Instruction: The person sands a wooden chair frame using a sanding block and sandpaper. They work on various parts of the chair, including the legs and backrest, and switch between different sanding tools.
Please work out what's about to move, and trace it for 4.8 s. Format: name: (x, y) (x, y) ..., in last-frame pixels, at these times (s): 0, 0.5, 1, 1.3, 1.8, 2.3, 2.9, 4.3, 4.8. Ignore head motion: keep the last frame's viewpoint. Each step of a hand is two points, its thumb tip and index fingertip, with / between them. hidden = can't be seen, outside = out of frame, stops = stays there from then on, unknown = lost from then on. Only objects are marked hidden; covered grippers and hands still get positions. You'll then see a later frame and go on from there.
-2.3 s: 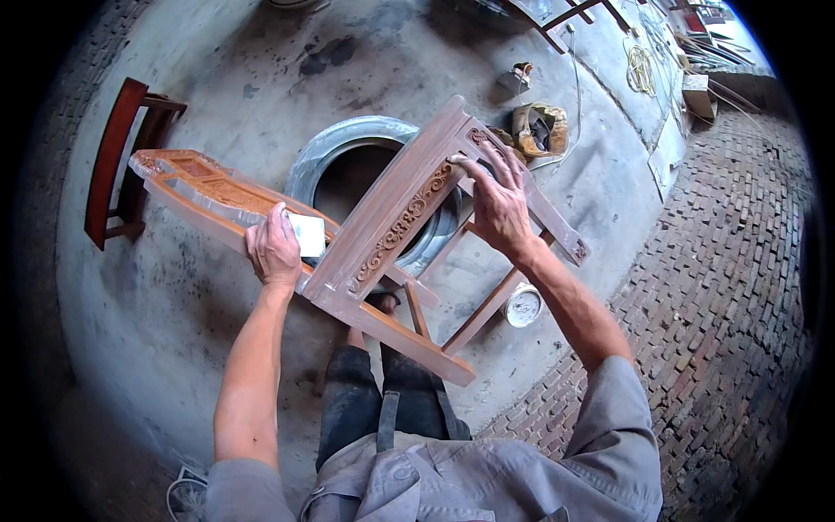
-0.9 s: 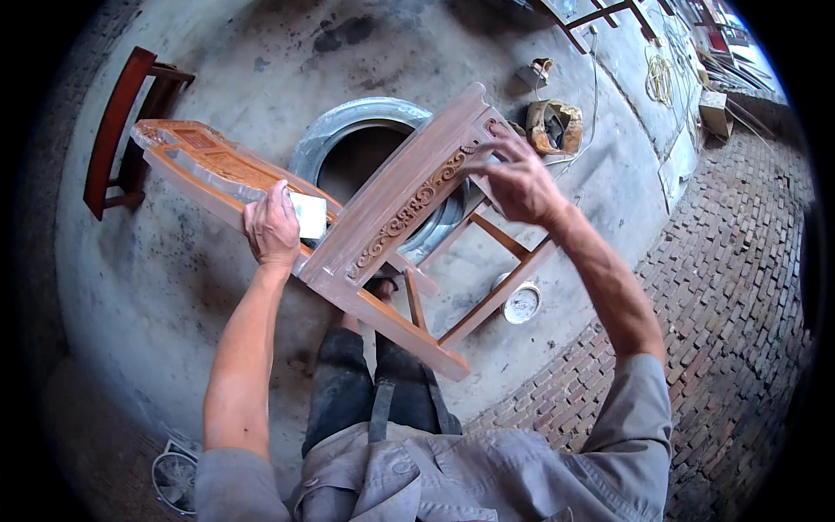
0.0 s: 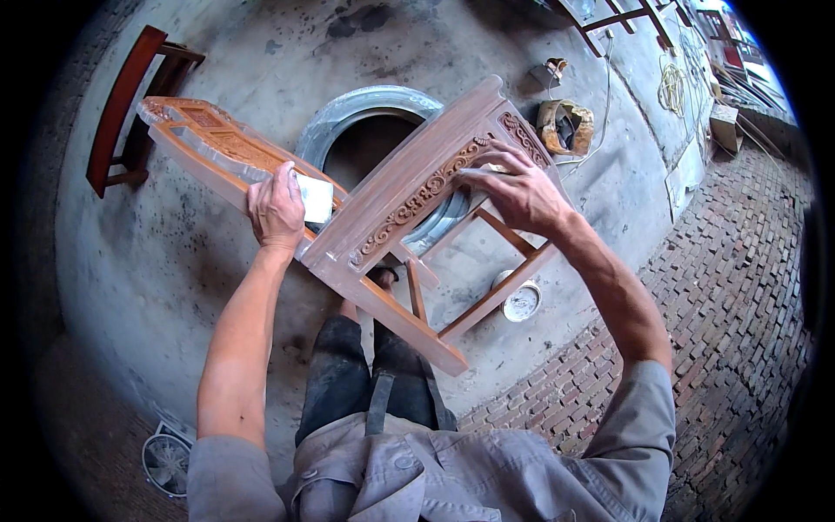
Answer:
left hand: (291, 175)/(289, 163) (292, 173)/(290, 162) (293, 173)/(291, 162) (293, 172)/(291, 161) (294, 173)/(292, 162) (302, 169)/(298, 157) (312, 164)/(308, 154) (302, 164)/(299, 152) (301, 164)/(298, 152)
right hand: (492, 188)/(465, 173) (503, 157)/(478, 142) (477, 182)/(450, 171) (476, 191)/(447, 180) (446, 220)/(437, 188) (406, 252)/(404, 217) (391, 254)/(400, 225) (341, 286)/(358, 253) (418, 277)/(445, 252)

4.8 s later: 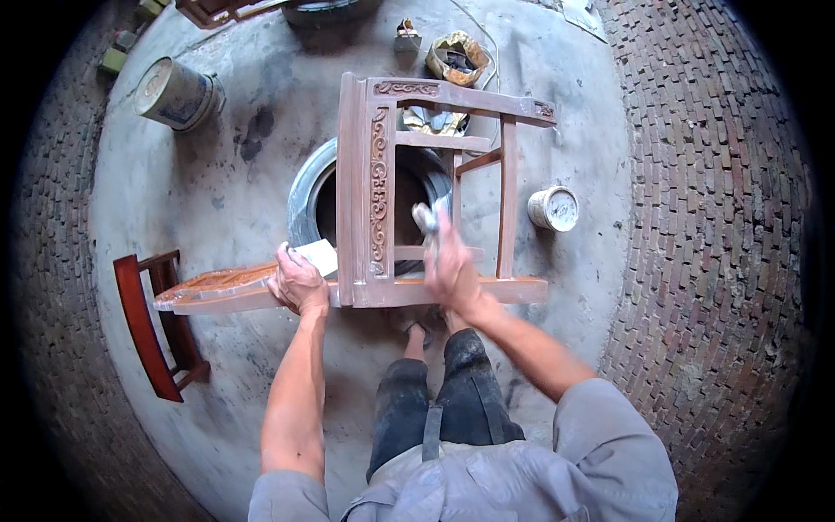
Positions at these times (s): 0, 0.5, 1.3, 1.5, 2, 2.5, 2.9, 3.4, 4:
metal scraper blade: (317, 257) (313, 266) (311, 273) (312, 272) (314, 271) (315, 274) (311, 274) (307, 276) (304, 277)
folded red sandpaper: (425, 218) hidden hidden hidden hidden hidden hidden hidden (535, 114)
left hand: (291, 252)/(283, 246) (288, 264)/(280, 257) (285, 269)/(278, 262) (287, 268)/(279, 261) (290, 267)/(281, 259) (290, 268)/(281, 259) (287, 270)/(279, 262) stops
right hand: (431, 248)/(428, 211) (446, 129)/(437, 94) (460, 124)/(439, 97) (461, 116)/(433, 93) (435, 115)/(409, 99) (418, 117)/(390, 99) (409, 119)/(387, 92) (504, 143)/(508, 108) (533, 137)/(534, 109)

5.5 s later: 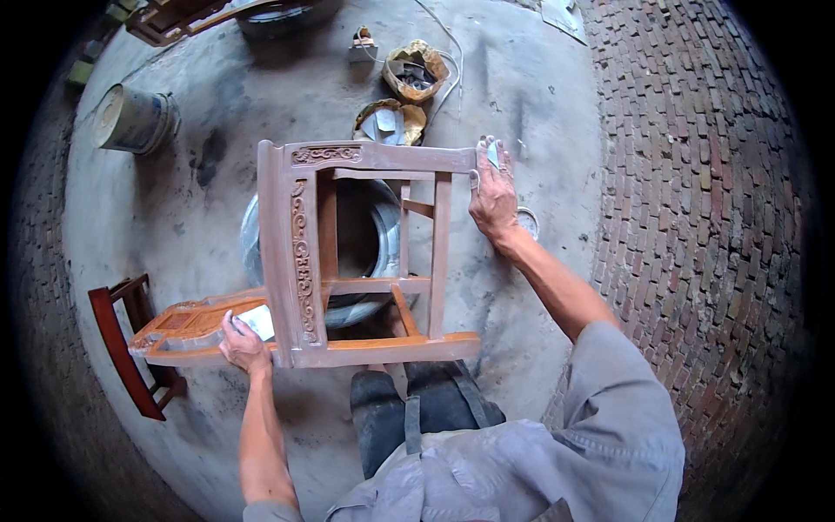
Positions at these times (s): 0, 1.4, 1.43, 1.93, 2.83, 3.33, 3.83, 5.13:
metal scraper blade: (256, 322) (355, 357) (334, 335) (231, 276) (321, 379) (224, 294) (223, 290) (229, 294)
folded red sandpaper: (493, 155) hidden hidden hidden hidden (469, 342) (490, 341) (424, 353)
left hand: (236, 322)/(229, 314) (323, 351)/(326, 349) (303, 340)/(305, 340) (213, 292)/(217, 288) (283, 373)/(287, 358) (231, 304)/(223, 291) (223, 304)/(222, 296) (224, 311)/(224, 309)
right hand: (481, 181)/(487, 148) (370, 347)/(366, 334) (369, 346)/(365, 326) (310, 501)/(267, 497) (328, 386)/(317, 364) (466, 350)/(454, 330) (473, 347)/(483, 327) (406, 365)/(424, 337)

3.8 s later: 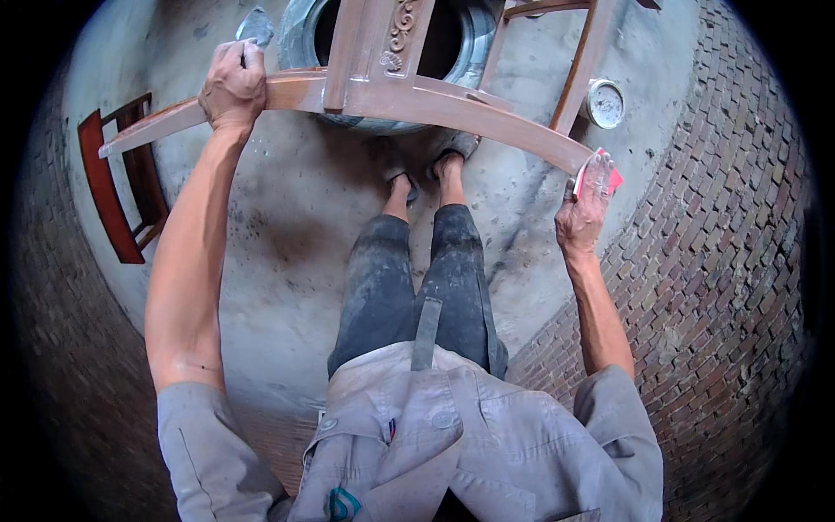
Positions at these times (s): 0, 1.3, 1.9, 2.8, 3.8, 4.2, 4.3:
metal scraper blade: (256, 29) (259, 44) (256, 46) (258, 52) (253, 58) (260, 52) (261, 53)
folded red sandpaper: (599, 177) (525, 159) (574, 139) outside (640, 5) outside outside
left hand: (249, 43)/(249, 41) (245, 61)/(245, 66) (245, 59)/(246, 64) (245, 71)/(249, 72) (245, 76)/(249, 77) (249, 73)/(253, 71) (251, 73)/(255, 72)
right hand: (574, 179)/(596, 156) (495, 168)/(532, 135) (572, 159)/(567, 139) (591, 7)/outside (608, 2)/outside outside outside

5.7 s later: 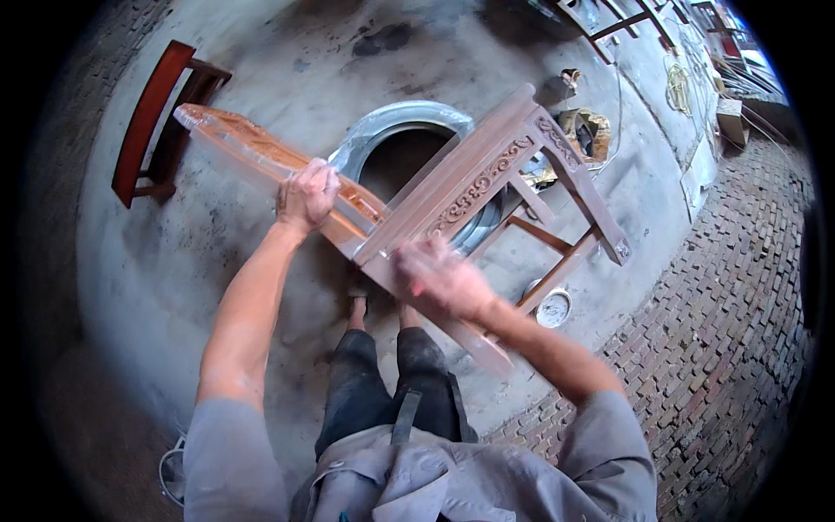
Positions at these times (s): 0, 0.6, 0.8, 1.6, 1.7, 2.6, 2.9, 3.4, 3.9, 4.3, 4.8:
folded red sandpaper: (415, 277) (451, 229) (446, 264) (391, 273) (420, 234) (542, 95) (435, 190) (472, 176) (557, 140) (595, 219) (603, 236)
right hand: (435, 265)/(420, 234) (452, 252)/(444, 220) (449, 269)/(434, 239) (388, 292)/(380, 253) (421, 244)/(420, 204) (507, 125)/(509, 94) (441, 219)/(419, 184) (425, 229)/(430, 192) (531, 160)/(545, 136) (571, 222)/(595, 204) (576, 232)/(601, 219)

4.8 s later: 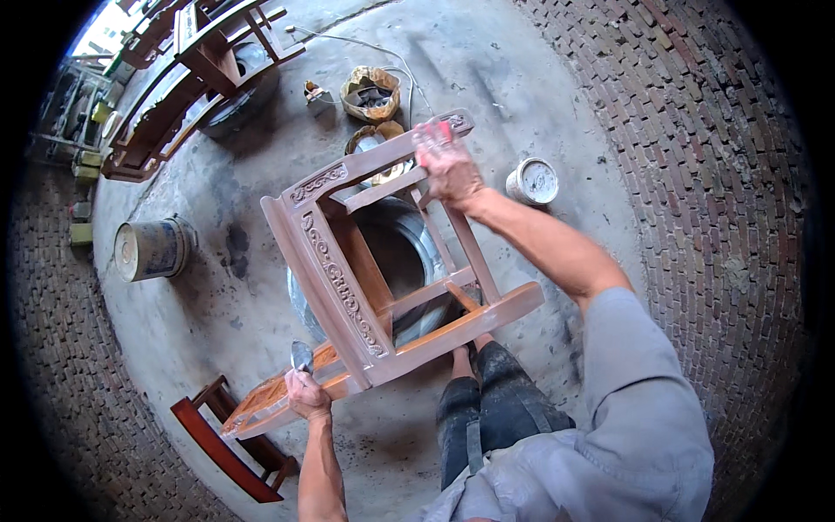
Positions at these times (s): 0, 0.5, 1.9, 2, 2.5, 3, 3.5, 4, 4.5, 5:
metal scraper blade: (301, 356) (299, 359) (300, 361) (298, 362) (299, 360) (297, 364) (293, 362) (267, 350) (342, 243) (365, 243)
folded red sandpaper: (436, 137) (443, 136) (435, 136) (444, 128) (424, 137) (403, 148) (490, 121) (577, 272) (542, 214) (531, 220)
left hand: (297, 373)/(302, 373) (298, 375)/(303, 373) (298, 377)/(302, 373) (298, 376)/(302, 372) (293, 377)/(296, 371) (294, 378)/(298, 372) (298, 377)/(300, 373) (323, 354)/(289, 353) (371, 246)/(353, 260) (385, 241)/(369, 258)
right hand: (424, 168)/(416, 136) (429, 168)/(423, 134) (424, 157)/(416, 129) (425, 156)/(419, 128) (457, 142)/(451, 133) (416, 169)/(397, 149) (491, 146)/(480, 138) (577, 266)/(579, 268) (544, 204)/(546, 211) (536, 209)/(532, 212)

